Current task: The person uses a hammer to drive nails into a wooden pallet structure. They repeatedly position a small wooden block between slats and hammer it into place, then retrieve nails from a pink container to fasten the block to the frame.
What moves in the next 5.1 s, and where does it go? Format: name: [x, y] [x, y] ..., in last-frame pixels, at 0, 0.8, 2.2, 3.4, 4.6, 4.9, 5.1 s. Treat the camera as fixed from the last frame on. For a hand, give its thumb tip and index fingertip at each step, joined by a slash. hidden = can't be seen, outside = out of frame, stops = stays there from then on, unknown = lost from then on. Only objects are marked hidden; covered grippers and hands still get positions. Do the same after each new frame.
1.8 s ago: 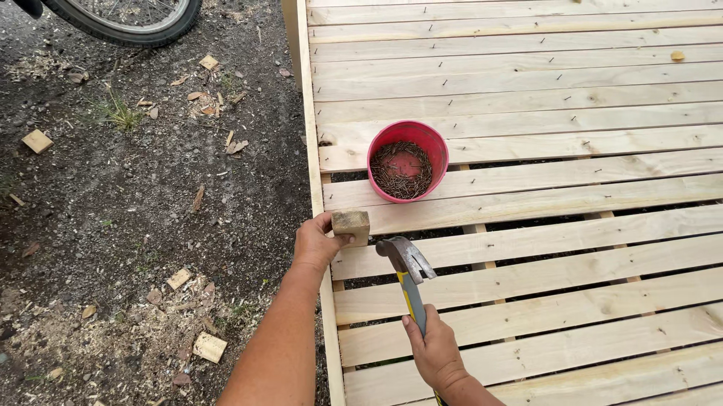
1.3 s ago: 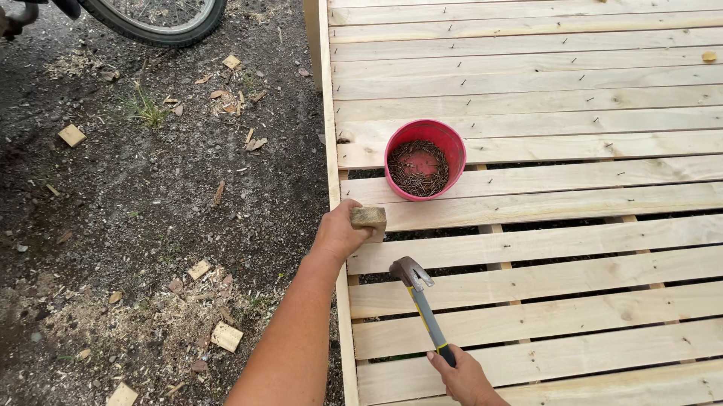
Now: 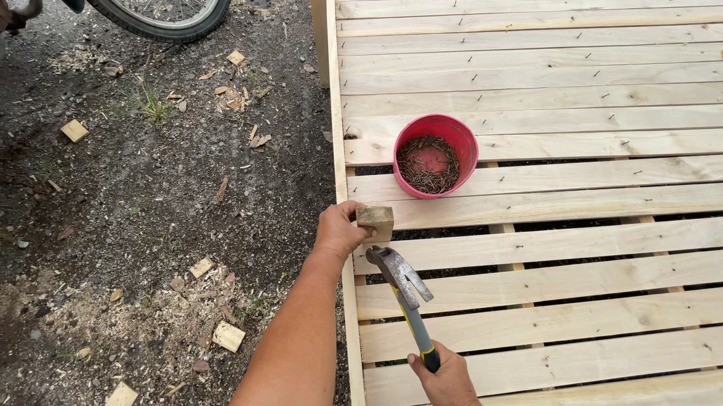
claw hammer with grey, yellow and black handle: [413, 318] [396, 306] [403, 309] [396, 299] [452, 300] stops
wedge-shaped wooden block: [376, 222] [377, 219] [374, 218] [375, 219] [378, 234] [364, 230] [386, 231]
left hand: [374, 234]/[368, 214] [376, 229]/[369, 209] [375, 231]/[367, 213] [386, 225]/[367, 207] [382, 247]/[383, 226] [365, 248]/[370, 224] [383, 238]/[391, 223]
right hand: [407, 353]/[418, 358] [391, 344]/[403, 356] [401, 345]/[411, 351] [408, 340]/[416, 343] [454, 330]/[460, 339] stops

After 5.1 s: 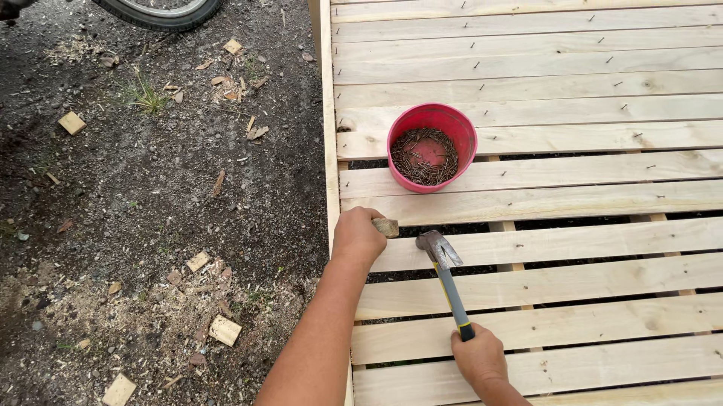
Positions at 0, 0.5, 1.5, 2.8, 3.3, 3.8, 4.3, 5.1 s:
claw hammer with grey, yellow and black handle: [453, 297] [451, 299] [446, 311] [465, 294] [462, 295] [462, 325] [488, 346] [451, 384]
wedge-shaped wooden block: [383, 228] [396, 229] hidden [399, 261] [391, 280] [382, 348] [427, 339] [397, 334]
left hand: [380, 234]/[388, 219] [387, 238]/[396, 222] [389, 261]/[377, 266] [424, 314]/[398, 257] [415, 352]/[393, 282] [419, 383]/[369, 324] [465, 348]/[420, 330] [435, 356]/[405, 324]
right hand: [457, 331]/[462, 334] [456, 335]/[460, 341] [445, 337]/[453, 338] [462, 322]/[469, 327] [454, 314]/[461, 326] [439, 337]/[464, 349] [459, 353]/[484, 373] [416, 376]/outside

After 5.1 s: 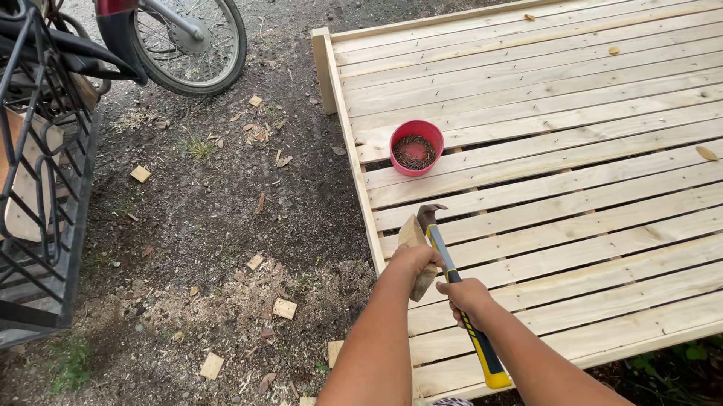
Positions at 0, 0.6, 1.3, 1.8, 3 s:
claw hammer with grey, yellow and black handle: [455, 282] [444, 261] [421, 243] [431, 236] [430, 233]
wedge-shaped wooden block: [417, 256] [411, 223] [403, 204] [415, 202] [434, 175]
left hand: [442, 259]/[421, 254] [429, 221]/[415, 216] [416, 210]/[410, 204] [434, 210]/[426, 211] [447, 180]/[439, 183]
right hand: [433, 284]/[450, 299] [428, 251]/[438, 269] [404, 232]/[407, 251] [416, 228]/[420, 245] [423, 220]/[412, 232]

